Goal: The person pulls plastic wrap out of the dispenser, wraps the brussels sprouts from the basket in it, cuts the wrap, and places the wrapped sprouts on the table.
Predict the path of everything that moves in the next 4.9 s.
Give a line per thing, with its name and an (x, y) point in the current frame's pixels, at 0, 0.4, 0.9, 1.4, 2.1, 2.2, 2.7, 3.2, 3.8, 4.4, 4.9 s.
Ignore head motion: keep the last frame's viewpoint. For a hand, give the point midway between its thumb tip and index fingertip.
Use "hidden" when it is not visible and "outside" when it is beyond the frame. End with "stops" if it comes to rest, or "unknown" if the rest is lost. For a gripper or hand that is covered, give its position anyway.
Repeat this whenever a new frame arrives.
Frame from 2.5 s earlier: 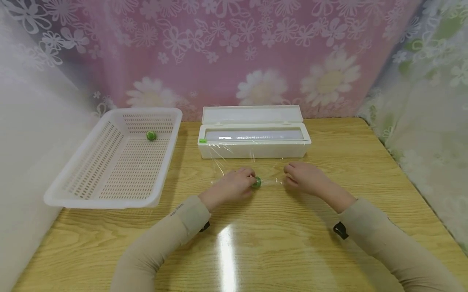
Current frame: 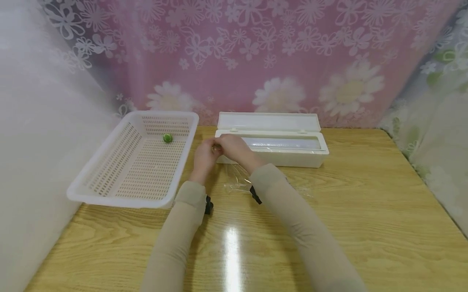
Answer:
sheet of clear plastic wrap: (237, 178) (237, 178) (237, 178) (237, 178) (237, 178) (237, 178) (237, 178) (237, 178) (237, 178) (262, 171) (264, 169)
left hand: (226, 147) (227, 146) (227, 146) (228, 147) (226, 147) (227, 147) (227, 147) (226, 147) (234, 152) (272, 193) (273, 190)
right hand: (223, 146) (224, 148) (229, 149) (263, 148) (317, 151) (321, 151) (326, 151) (323, 153) (291, 183) (278, 192) (278, 187)

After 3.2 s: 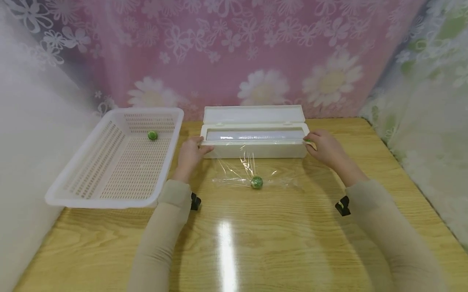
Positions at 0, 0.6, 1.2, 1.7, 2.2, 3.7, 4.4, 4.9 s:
sheet of clear plastic wrap: (254, 170) (254, 170) (251, 164) (253, 163) (254, 162) (256, 167) (257, 176) (257, 181)
left hand: (214, 142) (222, 147) (261, 185) (262, 183) (260, 182) (229, 148) (228, 169) (225, 192)
right hand: (308, 144) (279, 175) (267, 184) (266, 180) (264, 176) (294, 144) (297, 169) (299, 191)

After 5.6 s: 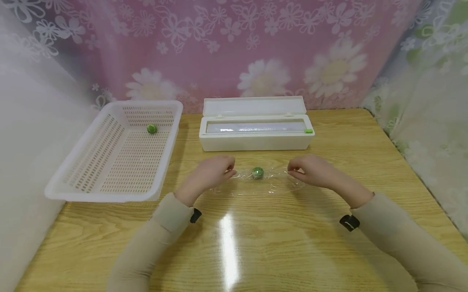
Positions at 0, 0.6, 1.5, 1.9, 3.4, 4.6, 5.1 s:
green brussels sprout: (258, 173) (259, 172) (257, 178) (256, 175) (254, 147) stops
sheet of clear plastic wrap: (258, 178) (259, 176) (257, 178) (256, 176) (256, 153) (249, 150) (250, 146)
left hand: (238, 174) (261, 175) (261, 173) (259, 174) (259, 143) (256, 146) (258, 148)
right hand: (292, 175) (264, 174) (261, 173) (263, 176) (264, 147) (264, 153) (264, 153)

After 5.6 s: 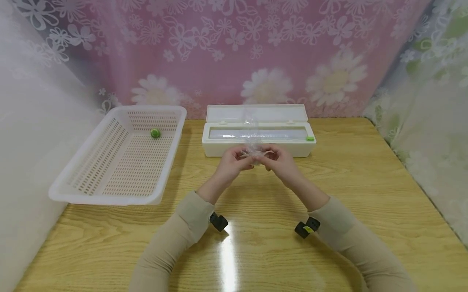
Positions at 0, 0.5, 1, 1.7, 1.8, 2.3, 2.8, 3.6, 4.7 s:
green brussels sprout: (254, 154) (253, 153) (252, 151) (250, 152) (251, 152) (252, 152) (241, 153) (250, 148) (251, 155)
sheet of clear plastic wrap: (253, 149) (254, 148) (255, 147) (252, 147) (253, 149) (252, 151) (241, 153) (250, 148) (251, 155)
left hand: (261, 153) (260, 151) (258, 149) (253, 148) (253, 147) (258, 145) stops
right hand: (261, 152) (262, 152) (261, 155) (258, 153) (258, 154) (256, 156) (252, 151) (258, 148) (250, 155)

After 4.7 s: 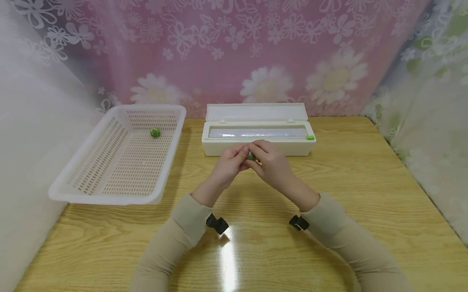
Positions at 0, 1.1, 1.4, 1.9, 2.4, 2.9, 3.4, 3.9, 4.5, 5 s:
green brussels sprout: (251, 154) (246, 147) (248, 149) (248, 151) (249, 154) (254, 152) (253, 153) (256, 152) (254, 160) (226, 156)
sheet of clear plastic wrap: (251, 154) (246, 147) (248, 149) (248, 151) (249, 154) (254, 152) (253, 153) (256, 152) (254, 160) (225, 156)
left hand: (257, 148) (251, 140) (257, 143) (257, 145) (260, 148) (259, 147) (257, 148) (259, 149) (258, 155) (233, 155)

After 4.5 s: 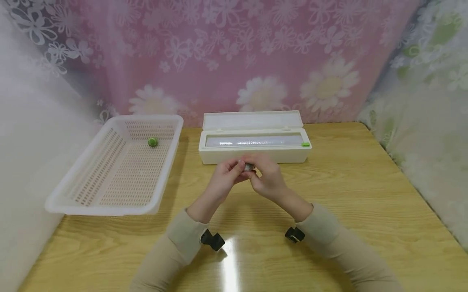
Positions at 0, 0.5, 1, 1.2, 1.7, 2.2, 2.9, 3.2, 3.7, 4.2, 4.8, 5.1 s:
green brussels sprout: (249, 167) (221, 164) (166, 167) (151, 170) (146, 184) (146, 190) (147, 198) stops
sheet of clear plastic wrap: (249, 167) (220, 164) (166, 167) (150, 170) (145, 184) (145, 190) (146, 198) stops
left hand: (253, 162) (228, 162) (173, 166) (158, 169) (154, 184) (155, 197) (188, 164) (210, 159) (213, 147) (215, 142) (217, 136) (216, 132)
right hand: (249, 164) (247, 167) (252, 169) (255, 169) (258, 169) (260, 169) (275, 162) (284, 158) (297, 148) (301, 142) (297, 143) (293, 142)

